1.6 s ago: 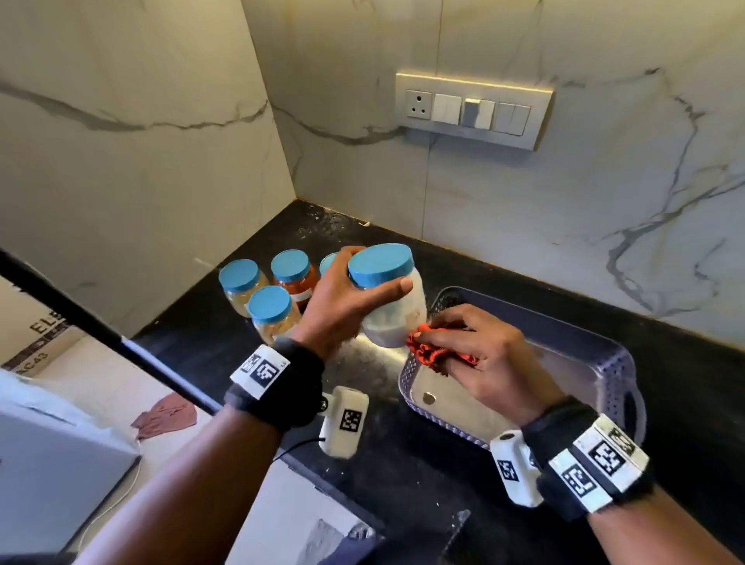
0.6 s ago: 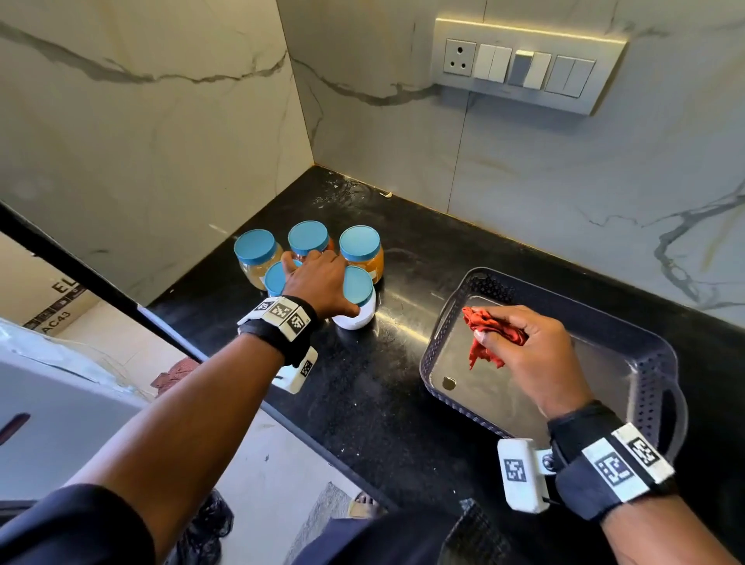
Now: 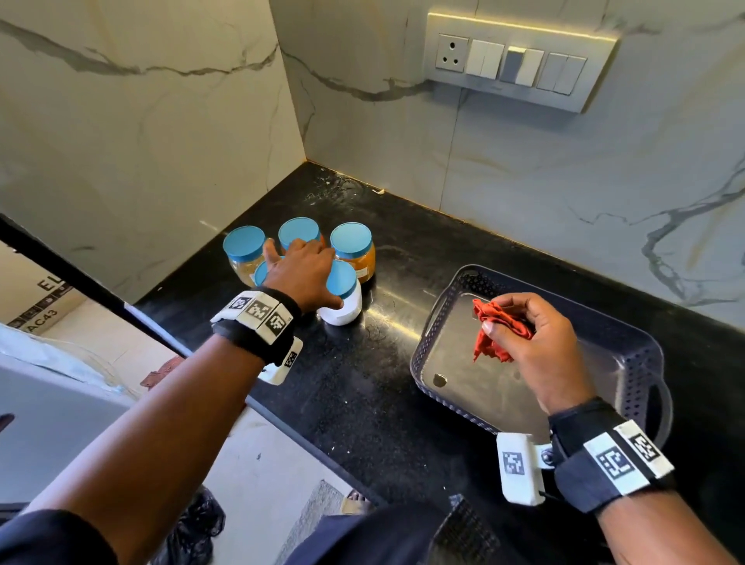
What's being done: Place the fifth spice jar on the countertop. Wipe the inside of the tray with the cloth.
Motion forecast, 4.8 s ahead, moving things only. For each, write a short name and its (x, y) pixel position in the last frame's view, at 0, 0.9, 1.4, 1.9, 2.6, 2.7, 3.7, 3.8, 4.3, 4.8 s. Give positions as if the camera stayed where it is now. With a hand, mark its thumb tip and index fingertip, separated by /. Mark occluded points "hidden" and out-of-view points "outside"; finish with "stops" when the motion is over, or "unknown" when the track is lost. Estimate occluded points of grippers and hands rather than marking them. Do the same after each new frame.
red cloth: (495, 327) (638, 343) (558, 355) (603, 343) (560, 339) (546, 332) (471, 315) (456, 334) (501, 322) (607, 347)
purple perforated plastic tray: (541, 359) (541, 359) (521, 349) (527, 352) (527, 349) (527, 347) (544, 343) (547, 338) (543, 341) (545, 348)
left hand: (344, 301)/(334, 257) (434, 311)/(429, 312) (451, 308)/(448, 303) (443, 298)/(442, 305) (450, 322)/(452, 289) (456, 322)/(455, 288) (467, 314)/(457, 303) (461, 310)/(453, 304) (464, 321)/(455, 308) (457, 322)/(451, 309)
right hand: (485, 324)/(493, 306) (634, 352)/(645, 320) (566, 379)/(552, 345) (610, 344)/(608, 344) (581, 340)/(578, 344) (557, 332)/(556, 337) (481, 315)/(481, 321) (463, 332)/(464, 332) (510, 323)/(506, 328) (620, 350)/(619, 349)

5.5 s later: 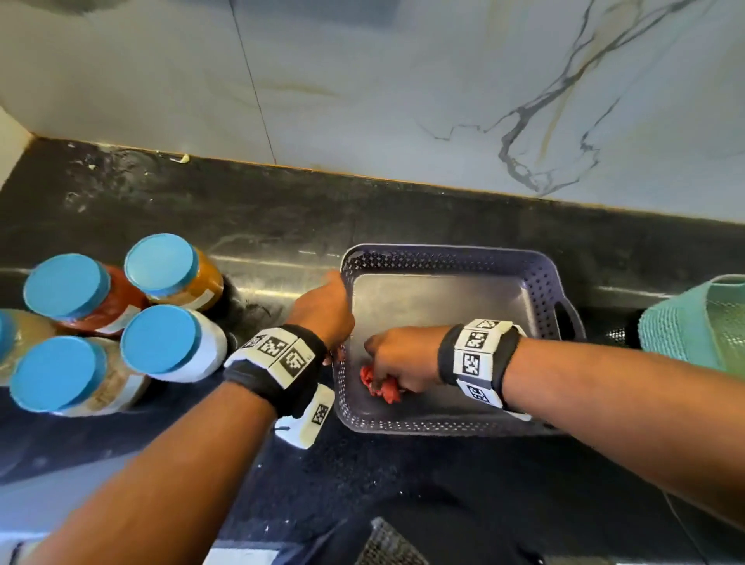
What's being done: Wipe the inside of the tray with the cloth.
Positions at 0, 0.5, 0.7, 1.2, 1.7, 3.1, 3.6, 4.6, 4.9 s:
red cloth: (380, 383) (410, 292) (356, 326) (385, 315) (410, 308) (413, 356) (427, 315) (385, 343) (356, 353)
purple perforated plastic tray: (452, 338) (443, 381) (448, 366) (442, 363) (443, 357) (445, 369) (424, 338) (414, 325) (418, 342)
left hand: (348, 309)/(341, 296) (323, 368)/(310, 373) (306, 374)/(314, 372) (311, 368)/(311, 364) (307, 363)/(306, 348) (310, 349)/(316, 337) (316, 289)/(296, 277) (330, 317)/(320, 296) (304, 370)/(292, 387)
right hand: (396, 381)/(383, 387) (422, 297)/(410, 298) (367, 321)/(359, 325) (405, 304)/(387, 304) (429, 309)/(412, 308) (427, 353)/(418, 356) (432, 330)/(438, 326) (402, 333)/(380, 338) (377, 351)/(345, 346)

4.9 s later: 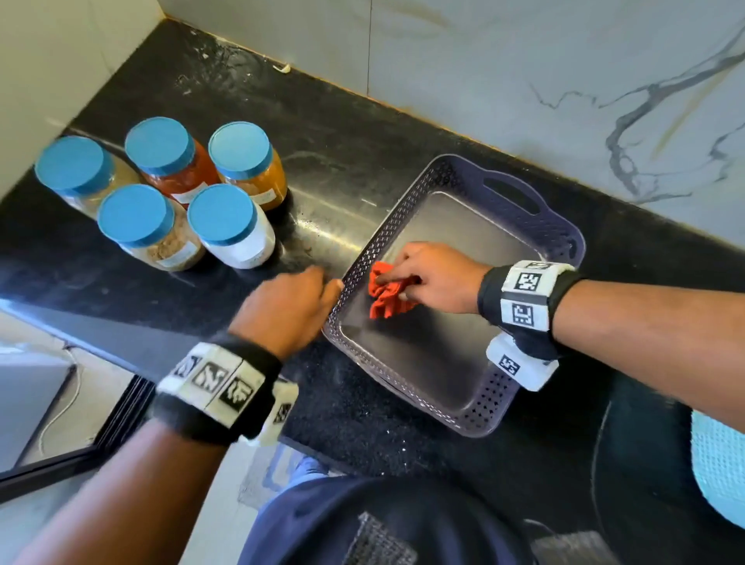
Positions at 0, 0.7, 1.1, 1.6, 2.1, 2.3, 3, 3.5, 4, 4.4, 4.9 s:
red cloth: (388, 291) (414, 267) (415, 282) (363, 344) (365, 328) (411, 374) (411, 339) (449, 261) (424, 245) (436, 261) (452, 305)
purple perforated plastic tray: (452, 297) (452, 289) (454, 289) (464, 316) (473, 296) (467, 298) (470, 321) (465, 290) (467, 292) (465, 282) (461, 275)
left hand: (336, 285)/(320, 298) (331, 312)/(331, 313) (323, 310)/(329, 299) (338, 298)/(338, 290) (335, 298)/(337, 289) (335, 293)/(336, 283) (344, 289)/(351, 276) (336, 308)/(344, 293) (339, 318)/(346, 305) (342, 322)/(346, 312) (339, 313)/(348, 312)
right hand: (408, 296)/(380, 282) (428, 268)/(417, 264) (438, 284)/(420, 286) (373, 344)/(369, 334) (369, 321)/(366, 314) (423, 384)/(420, 377) (422, 326)/(412, 322) (464, 267)/(459, 275) (441, 251)/(439, 259) (454, 273)/(450, 279) (468, 305)/(461, 307)

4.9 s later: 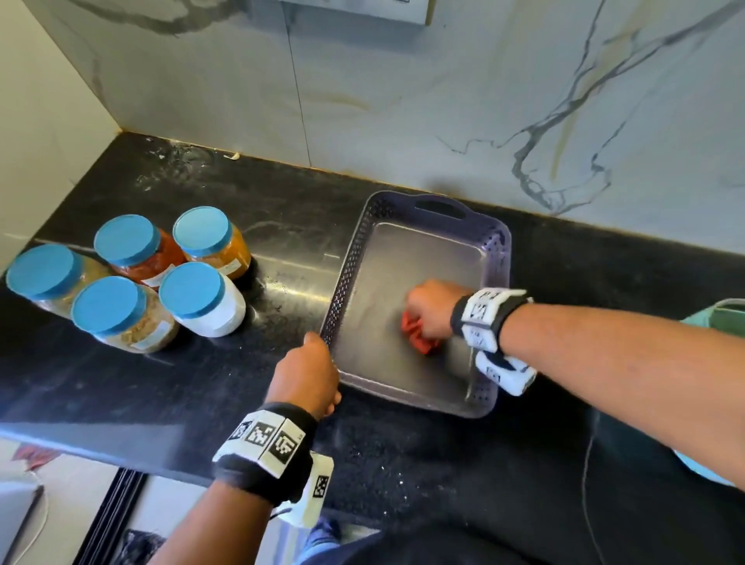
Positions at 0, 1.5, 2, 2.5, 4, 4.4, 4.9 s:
red cloth: (417, 332) (404, 288) (396, 277) (396, 277) (378, 309) (388, 322) (406, 285)
purple perforated plastic tray: (417, 303) (459, 368) (472, 363) (485, 352) (493, 345) (490, 335) (491, 330)
left hand: (314, 359)/(322, 357) (373, 312)/(372, 293) (381, 318)/(375, 302) (387, 312)/(388, 289) (380, 345)/(394, 321) (375, 349)/(395, 314) (384, 290)/(415, 280)
right hand: (431, 328)/(426, 331) (411, 278)/(408, 287) (400, 269)/(397, 260) (381, 272)/(390, 269) (376, 323)/(368, 304) (384, 333)/(381, 320) (399, 286)/(400, 286)

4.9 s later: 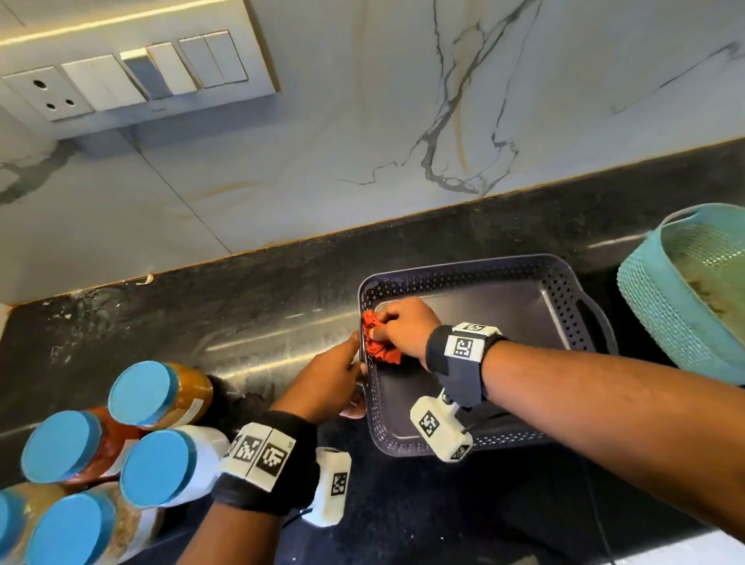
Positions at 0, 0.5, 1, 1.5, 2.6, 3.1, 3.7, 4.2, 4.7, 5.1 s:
red cloth: (378, 338) (388, 326) (378, 328) (373, 361) (399, 354) (404, 431) (423, 440) (528, 431) (498, 436) (458, 444)
purple perforated plastic tray: (480, 352) (495, 364) (487, 356) (483, 355) (500, 367) (495, 365) (491, 362) (489, 368) (483, 360) (481, 355)
left hand: (360, 359)/(385, 335) (369, 368)/(392, 333) (366, 359)/(382, 323) (366, 351)/(375, 328) (376, 379)/(391, 363) (373, 384)/(382, 371) (379, 391)/(376, 393) (377, 394)/(378, 396) (376, 406)/(372, 393) (381, 402)/(374, 390)
right hand: (373, 342)/(374, 341) (384, 326)/(380, 325) (377, 330)/(370, 326) (374, 367)/(372, 365) (398, 347)/(390, 347) (405, 428)/(400, 418) (416, 429)/(407, 428) (534, 429)/(523, 437) (506, 422)/(489, 434) (461, 444)/(450, 447)

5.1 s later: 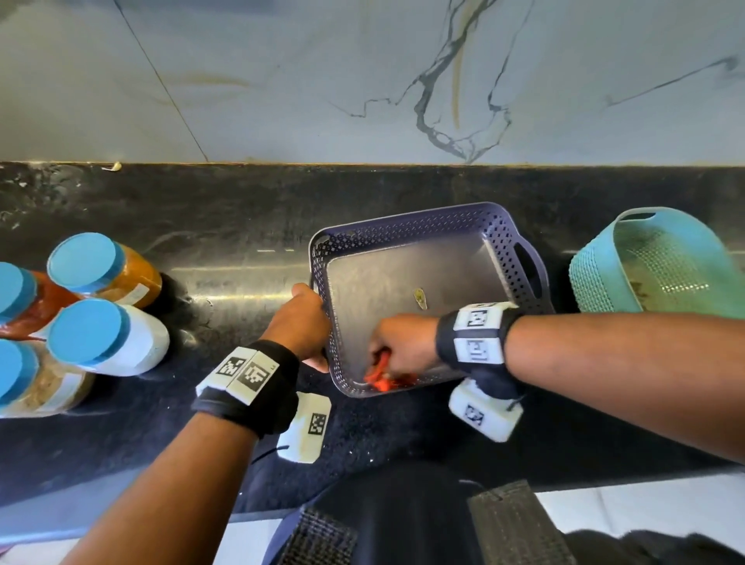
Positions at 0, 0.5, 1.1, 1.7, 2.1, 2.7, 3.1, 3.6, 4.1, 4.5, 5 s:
red cloth: (384, 373) (492, 345) (478, 352) (376, 367) (355, 400) (350, 397) (447, 359) (434, 384) (334, 370) (347, 392) (334, 392)
purple perforated plastic tray: (425, 298) (402, 295) (402, 297) (376, 277) (370, 292) (367, 294) (372, 291) (380, 294) (396, 289) (393, 293) (397, 298)
left hand: (321, 322)/(317, 311) (291, 308)/(290, 303) (292, 304)/(288, 299) (320, 313)/(307, 346) (309, 338)/(301, 340) (299, 335)/(292, 332) (302, 330)/(293, 326) (297, 315)/(294, 317) (330, 331)/(289, 332) (300, 331)/(285, 325) (297, 331)/(285, 324)
right hand: (386, 372)/(376, 374) (502, 335)/(485, 347) (482, 348)/(477, 356) (362, 391)/(368, 371) (360, 402)/(353, 397) (353, 399)/(362, 392) (446, 361)/(457, 358) (423, 385)/(440, 385) (317, 399)/(337, 383) (356, 388)/(350, 389) (332, 385)/(329, 384)

